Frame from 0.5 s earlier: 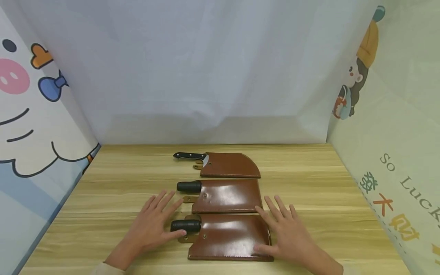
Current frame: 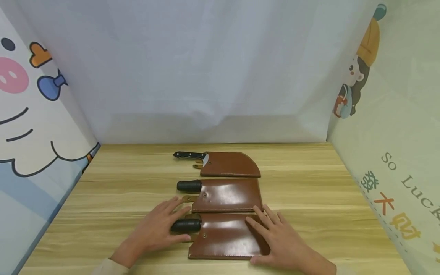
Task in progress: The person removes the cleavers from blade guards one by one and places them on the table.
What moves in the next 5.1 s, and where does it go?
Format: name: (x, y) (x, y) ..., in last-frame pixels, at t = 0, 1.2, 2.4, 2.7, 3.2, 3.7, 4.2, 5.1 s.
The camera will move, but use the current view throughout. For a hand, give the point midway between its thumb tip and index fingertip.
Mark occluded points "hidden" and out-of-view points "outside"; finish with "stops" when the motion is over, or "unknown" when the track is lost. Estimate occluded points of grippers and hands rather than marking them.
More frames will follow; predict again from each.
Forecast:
right hand: (243, 232) (241, 234) (241, 232) (242, 231) (244, 227) (247, 225) (246, 226) (252, 228)

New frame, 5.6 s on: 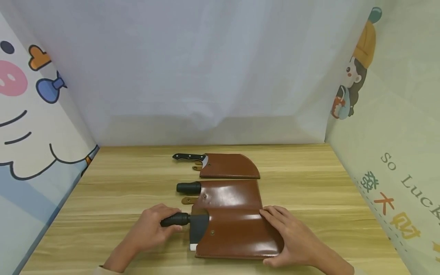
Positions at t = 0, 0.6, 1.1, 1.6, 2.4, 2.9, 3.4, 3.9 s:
dark-bladed cleaver with black handle: (194, 224) (194, 225) (192, 227) (190, 227) (187, 229) (185, 229) (181, 229) (174, 233)
rectangular brown leather blade guard: (242, 235) (246, 233) (250, 232) (256, 231) (264, 235) (269, 235) (275, 235) (280, 236)
left hand: (183, 215) (180, 213) (175, 213) (169, 213) (163, 213) (159, 213) (153, 214) (147, 218)
right hand: (256, 229) (260, 227) (263, 227) (269, 227) (275, 230) (281, 230) (286, 231) (290, 233)

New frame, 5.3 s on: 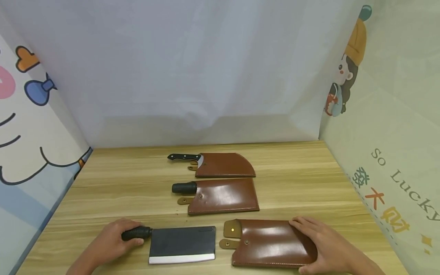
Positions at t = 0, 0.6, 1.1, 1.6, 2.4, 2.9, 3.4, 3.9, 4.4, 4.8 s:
left hand: (148, 228) (148, 229) (155, 211) (175, 192) (187, 185) stops
right hand: (285, 237) (283, 238) (277, 224) (262, 202) (238, 192) (236, 192) (236, 193) (235, 193) (240, 191) (241, 189)

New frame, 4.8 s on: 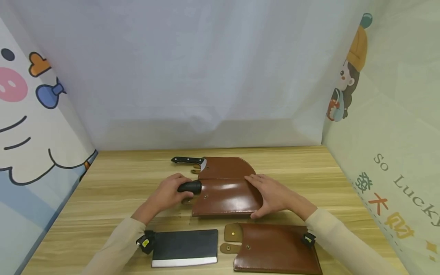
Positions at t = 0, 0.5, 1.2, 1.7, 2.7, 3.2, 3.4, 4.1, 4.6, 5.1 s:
rectangular brown leather blade guard: (229, 197) (230, 197) (232, 196) (233, 197) (234, 195) (235, 194) (236, 195) (244, 195) (248, 196) (254, 195)
left hand: (193, 186) (195, 186) (193, 185) (191, 186) (183, 181) (178, 180) (177, 180) (168, 180) (164, 180) (159, 180)

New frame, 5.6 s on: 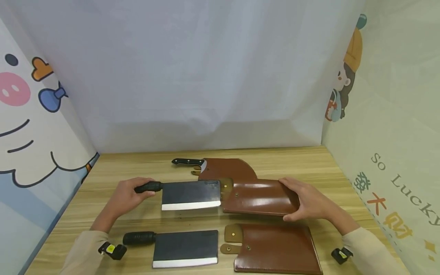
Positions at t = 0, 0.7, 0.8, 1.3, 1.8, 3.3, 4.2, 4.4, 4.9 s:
dark-bladed cleaver with black handle: (183, 194) (181, 202) (181, 203) stops
left hand: (157, 184) (155, 190) (156, 191) (156, 192) (157, 197) (178, 156) (184, 160) stops
right hand: (275, 194) (279, 197) (279, 196) (280, 197) (279, 198) (247, 167) (237, 170) stops

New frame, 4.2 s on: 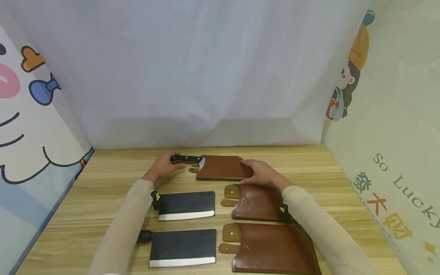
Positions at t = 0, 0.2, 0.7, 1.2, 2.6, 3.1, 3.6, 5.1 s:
curved brown leather blade guard: (225, 168) (225, 168) (227, 167) (228, 168) (229, 172) (228, 172) (233, 174) (244, 168)
left hand: (183, 158) (182, 158) (182, 158) (182, 161) (178, 162) (178, 162) (175, 161) (159, 160)
right hand: (237, 169) (236, 169) (238, 167) (240, 166) (242, 171) (242, 173) (247, 173) (256, 170)

